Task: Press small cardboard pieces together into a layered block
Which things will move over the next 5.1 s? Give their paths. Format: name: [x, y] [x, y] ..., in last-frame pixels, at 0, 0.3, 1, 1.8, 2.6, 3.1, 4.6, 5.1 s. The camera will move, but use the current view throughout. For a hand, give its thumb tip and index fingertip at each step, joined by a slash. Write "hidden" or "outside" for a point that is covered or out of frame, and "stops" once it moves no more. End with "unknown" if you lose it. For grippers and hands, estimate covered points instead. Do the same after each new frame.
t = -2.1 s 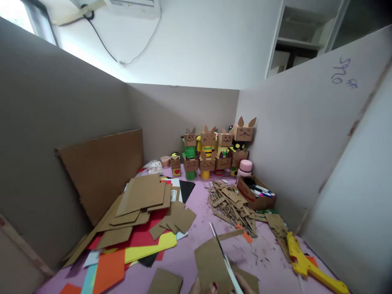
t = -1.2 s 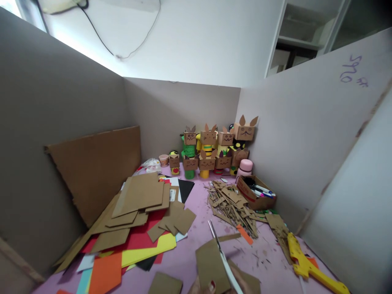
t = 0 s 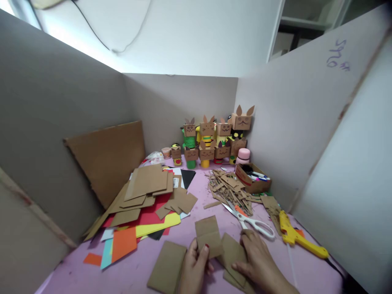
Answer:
layered stack of cardboard pieces: [167, 266] [167, 266] [171, 266] [201, 270] [206, 279] [200, 277] hidden hidden
cardboard offcut piece: [233, 254] [239, 245] [233, 260] [228, 274] [233, 256] stops
right hand: [237, 265]/[237, 245] [243, 248]/[246, 244] [240, 253]/[236, 250] [227, 260]/[224, 249] [208, 277]/[206, 275] [209, 275]/[204, 273] unknown

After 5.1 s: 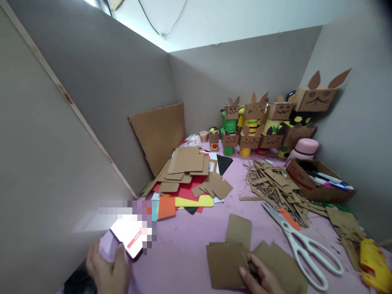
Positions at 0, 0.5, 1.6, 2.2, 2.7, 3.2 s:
layered stack of cardboard pieces: hidden [240, 264] [225, 265] [225, 263] [236, 279] [242, 289]
cardboard offcut piece: [279, 265] [279, 265] [279, 265] [270, 261] [274, 264] [274, 264]
black smartphone: [129, 235] [138, 226] stops
left hand: [122, 239]/[102, 235] [232, 262]/[240, 253] [233, 266]/[224, 242] [214, 253]/[223, 237] [225, 261]/[237, 240] [243, 286]/[240, 259]

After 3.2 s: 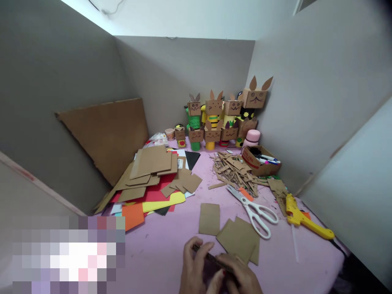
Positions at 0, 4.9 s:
right hand: [226, 274]/[212, 262] [277, 208]/[269, 201]

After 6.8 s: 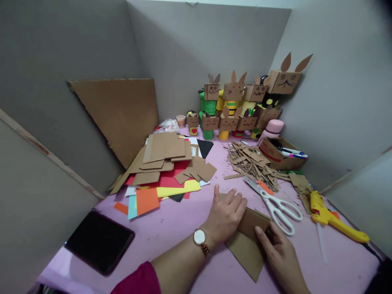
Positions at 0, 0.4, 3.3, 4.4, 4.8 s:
layered stack of cardboard pieces: [254, 225] [262, 222] [258, 224] stops
left hand: [244, 209]/[246, 203] [267, 241]/[264, 213] [263, 236]/[276, 230] stops
right hand: [254, 227]/[254, 228] [256, 228]/[252, 219] unknown

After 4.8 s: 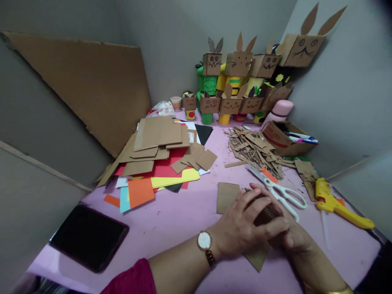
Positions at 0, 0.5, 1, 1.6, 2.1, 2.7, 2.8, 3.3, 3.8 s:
left hand: [268, 227]/[285, 224] [268, 226]/[291, 226] [264, 227]/[290, 227] [267, 229]/[290, 227] [265, 224]/[282, 219] [266, 227]/[283, 225] [265, 228]/[283, 226] [265, 228]/[283, 225] [277, 252]/[262, 196]
right hand: [297, 246]/[255, 188] [297, 249]/[256, 191] [296, 253]/[257, 191] [296, 251]/[257, 190] [298, 250]/[252, 191] [301, 253]/[252, 186] [292, 251]/[251, 187] [278, 246]/[253, 188] [272, 242]/[256, 178]

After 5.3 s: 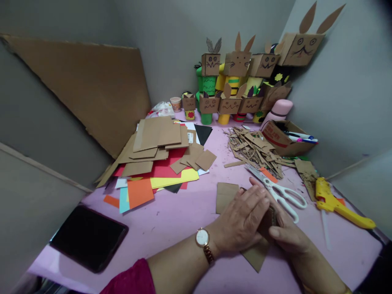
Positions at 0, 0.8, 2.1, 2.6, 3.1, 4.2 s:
layered stack of cardboard pieces: [267, 219] [264, 219] [219, 177] [240, 202] [257, 219] [235, 214]
cardboard offcut piece: [256, 256] [256, 256] [284, 223] [262, 217] [277, 216] [262, 215]
left hand: [266, 232]/[271, 203] [265, 229]/[273, 202] [218, 169]/[222, 165] [254, 227]/[245, 177] [263, 242]/[251, 191] [243, 224]/[224, 188]
right hand: [272, 227]/[253, 182] [270, 229]/[249, 182] [282, 208]/[277, 209] [272, 210]/[266, 198] [277, 231]/[272, 202] [257, 242]/[258, 194]

